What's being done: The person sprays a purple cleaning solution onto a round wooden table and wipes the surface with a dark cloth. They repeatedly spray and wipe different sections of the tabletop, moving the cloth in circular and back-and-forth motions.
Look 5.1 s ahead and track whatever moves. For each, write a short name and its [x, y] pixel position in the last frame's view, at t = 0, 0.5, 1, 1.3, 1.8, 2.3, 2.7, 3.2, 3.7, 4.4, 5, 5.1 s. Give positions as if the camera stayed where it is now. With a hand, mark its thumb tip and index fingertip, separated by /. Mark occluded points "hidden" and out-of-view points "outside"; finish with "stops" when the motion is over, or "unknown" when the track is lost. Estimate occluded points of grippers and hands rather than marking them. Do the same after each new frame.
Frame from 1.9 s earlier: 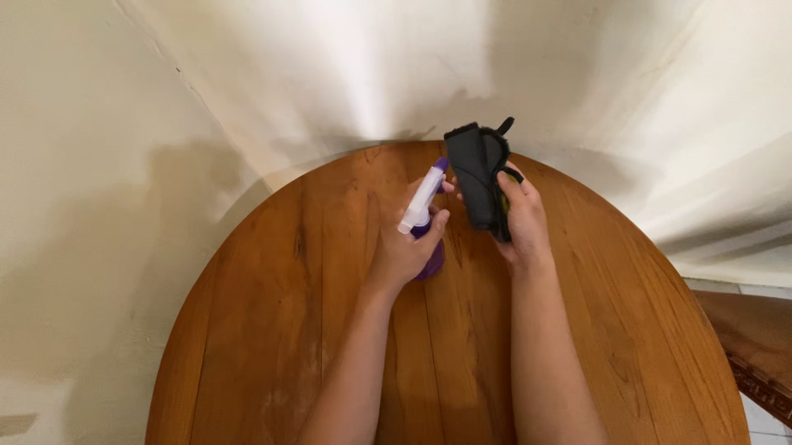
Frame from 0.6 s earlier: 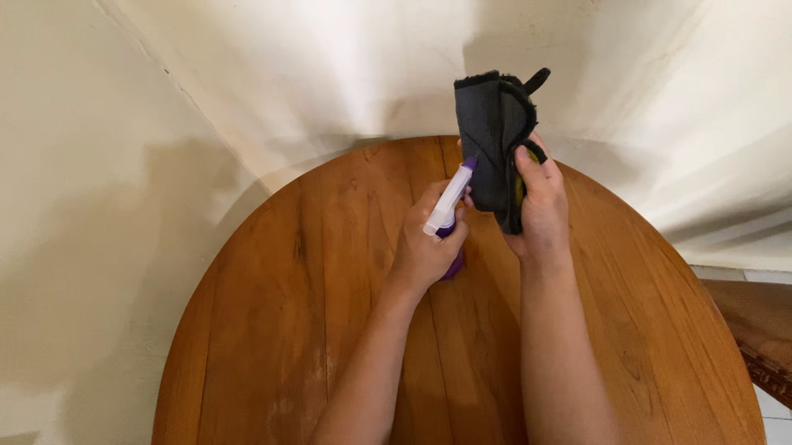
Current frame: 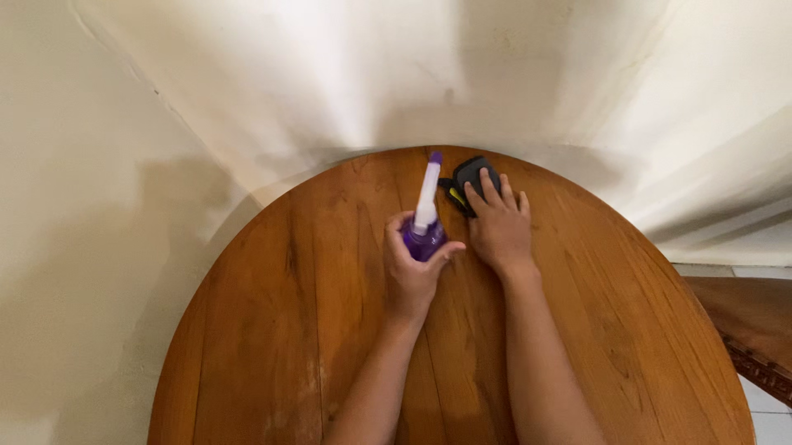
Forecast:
purple spray bottle: [423, 222] [415, 209] [412, 210] [413, 208] [414, 208] [415, 210] [414, 208] [413, 203] stops
dark gray and yellow cloth: [476, 188] [476, 197] [483, 200] [467, 191] [494, 194] [490, 204] [486, 204] [472, 200] [471, 192] [456, 195] [483, 187] [458, 200]
left hand: [463, 248]/[413, 216] [447, 228]/[407, 202] [444, 228]/[410, 203] [446, 229]/[411, 204] [445, 227]/[410, 201] [447, 227]/[413, 200] [445, 225]/[414, 201] [446, 222]/[411, 197] stops
right hand: [478, 218]/[470, 184] [476, 235]/[472, 195] [470, 232]/[483, 194] [465, 219]/[471, 183] [476, 217]/[493, 183] [471, 229]/[489, 193] [468, 229]/[483, 189] [459, 235]/[469, 196] [477, 224]/[479, 187] [461, 232]/[453, 195] [480, 221]/[479, 182] [469, 237]/[458, 196]

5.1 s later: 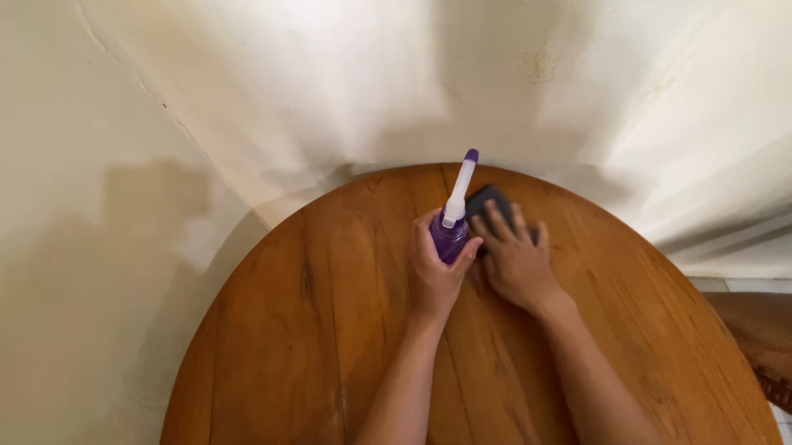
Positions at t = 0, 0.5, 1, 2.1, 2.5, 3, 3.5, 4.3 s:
purple spray bottle: [450, 220] [451, 219] [465, 240] stops
dark gray and yellow cloth: [493, 219] [498, 222] [529, 252] [522, 219] [525, 210] [520, 222] [524, 235] [526, 216]
left hand: [479, 238]/[447, 211] [481, 240]/[443, 210] [482, 265]/[434, 237] [543, 234]/[523, 196] [545, 217]/[528, 183] [539, 235]/[520, 197] [542, 255]/[525, 213] [545, 230]/[527, 192]
right hand: [493, 255]/[482, 213] [497, 260]/[490, 223] [558, 236]/[558, 209] [558, 236]/[550, 211] [557, 232]/[556, 211] [555, 235]/[555, 213] [555, 237]/[554, 212] [561, 234]/[554, 213]

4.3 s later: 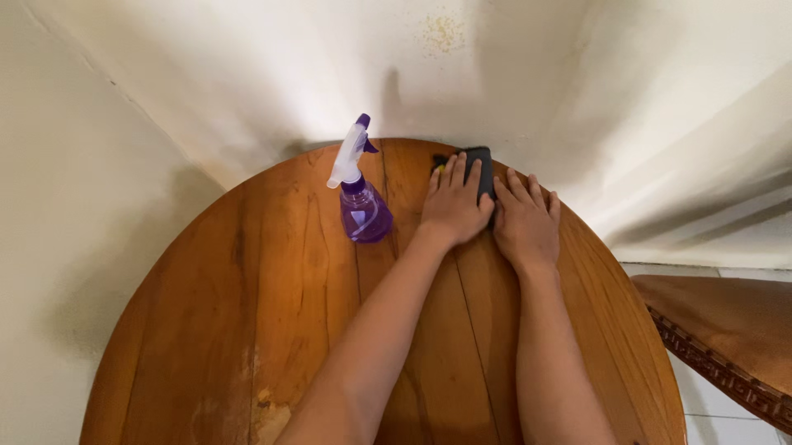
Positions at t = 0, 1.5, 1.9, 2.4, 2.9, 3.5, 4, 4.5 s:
dark gray and yellow cloth: [468, 183] [470, 183] [473, 212] [478, 187] [487, 190] [477, 209] [488, 184] [494, 193]
left hand: [486, 196]/[473, 159] [494, 190]/[477, 159] [497, 227]/[481, 191] [499, 206]/[489, 167] [500, 202]/[495, 168] [461, 256]/[441, 217] [468, 242]/[447, 207] [468, 240]/[449, 206]
right hand: [499, 199]/[497, 180] [506, 194]/[501, 184] [496, 195]/[502, 183] [504, 190]/[505, 180] [495, 191]/[493, 175] [481, 202]/[479, 179] [478, 189]/[491, 156] [484, 200]/[495, 167]

